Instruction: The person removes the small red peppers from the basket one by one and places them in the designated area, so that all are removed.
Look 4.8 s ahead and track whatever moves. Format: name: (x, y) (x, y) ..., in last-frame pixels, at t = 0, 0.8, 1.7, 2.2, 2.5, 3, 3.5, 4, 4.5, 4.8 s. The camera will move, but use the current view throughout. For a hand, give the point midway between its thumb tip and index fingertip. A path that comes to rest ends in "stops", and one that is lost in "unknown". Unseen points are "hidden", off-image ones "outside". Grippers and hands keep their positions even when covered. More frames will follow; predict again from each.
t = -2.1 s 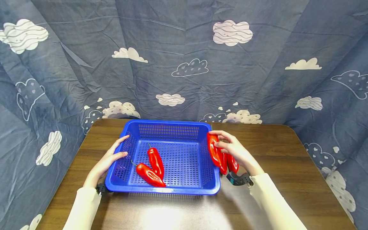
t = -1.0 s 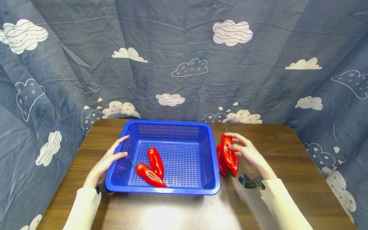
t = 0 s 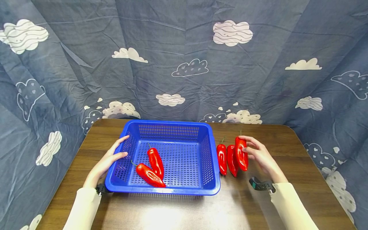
right hand: (244, 142) (248, 146) (248, 150) (250, 148) (251, 146) (249, 142) (241, 139) (230, 136) (213, 136) (204, 137)

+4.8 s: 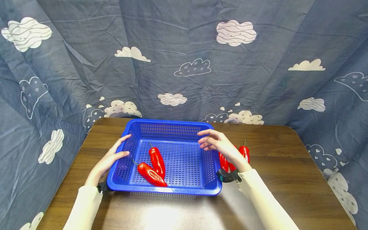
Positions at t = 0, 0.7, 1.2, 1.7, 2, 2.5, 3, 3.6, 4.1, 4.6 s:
right hand: (206, 137) (192, 138) (183, 140) (176, 143) (172, 146) (166, 150) (162, 154) (160, 157) (161, 157) (162, 153)

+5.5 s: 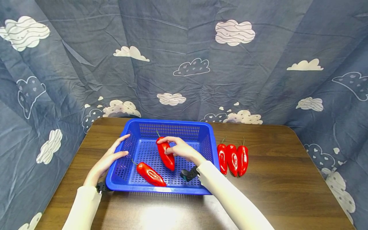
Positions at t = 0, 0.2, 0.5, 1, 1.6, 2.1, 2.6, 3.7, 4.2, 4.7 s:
red pepper: (166, 153) (168, 153) (172, 152) (183, 149) (194, 149) (202, 147) (211, 147) (229, 149) (238, 150) (246, 151)
right hand: (168, 148) (170, 147) (174, 145) (185, 142) (196, 141) (205, 139) (213, 138) (232, 140) (240, 141) (249, 143)

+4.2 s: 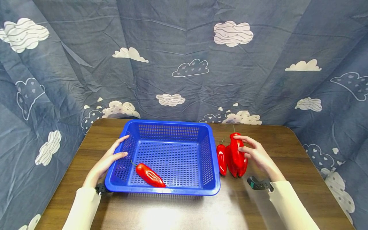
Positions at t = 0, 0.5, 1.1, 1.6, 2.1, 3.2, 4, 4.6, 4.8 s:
red pepper: (237, 150) (245, 151) (251, 154) (255, 157) (254, 160) (249, 160) stops
right hand: (239, 142) (248, 143) (254, 145) (257, 147) (257, 151) (261, 147) (245, 140) (232, 137) (228, 135)

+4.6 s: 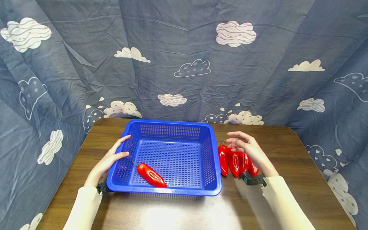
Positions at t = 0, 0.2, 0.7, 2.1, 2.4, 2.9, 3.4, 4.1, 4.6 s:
right hand: (234, 137) (229, 136) (214, 133) (174, 143) (167, 148) (158, 157) (154, 165) (152, 172) (153, 168)

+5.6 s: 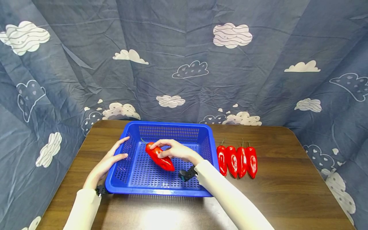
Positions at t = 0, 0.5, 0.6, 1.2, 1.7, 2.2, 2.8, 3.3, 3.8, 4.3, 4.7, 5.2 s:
red pepper: (160, 157) (165, 154) (167, 152) (181, 148) (192, 146) (202, 146) (213, 146) (222, 147) (230, 149) (239, 151) (245, 152) (252, 154)
right hand: (160, 152) (166, 147) (169, 146) (184, 140) (194, 138) (205, 138) (216, 138) (225, 137) (234, 139) (242, 141) (248, 143) (255, 145)

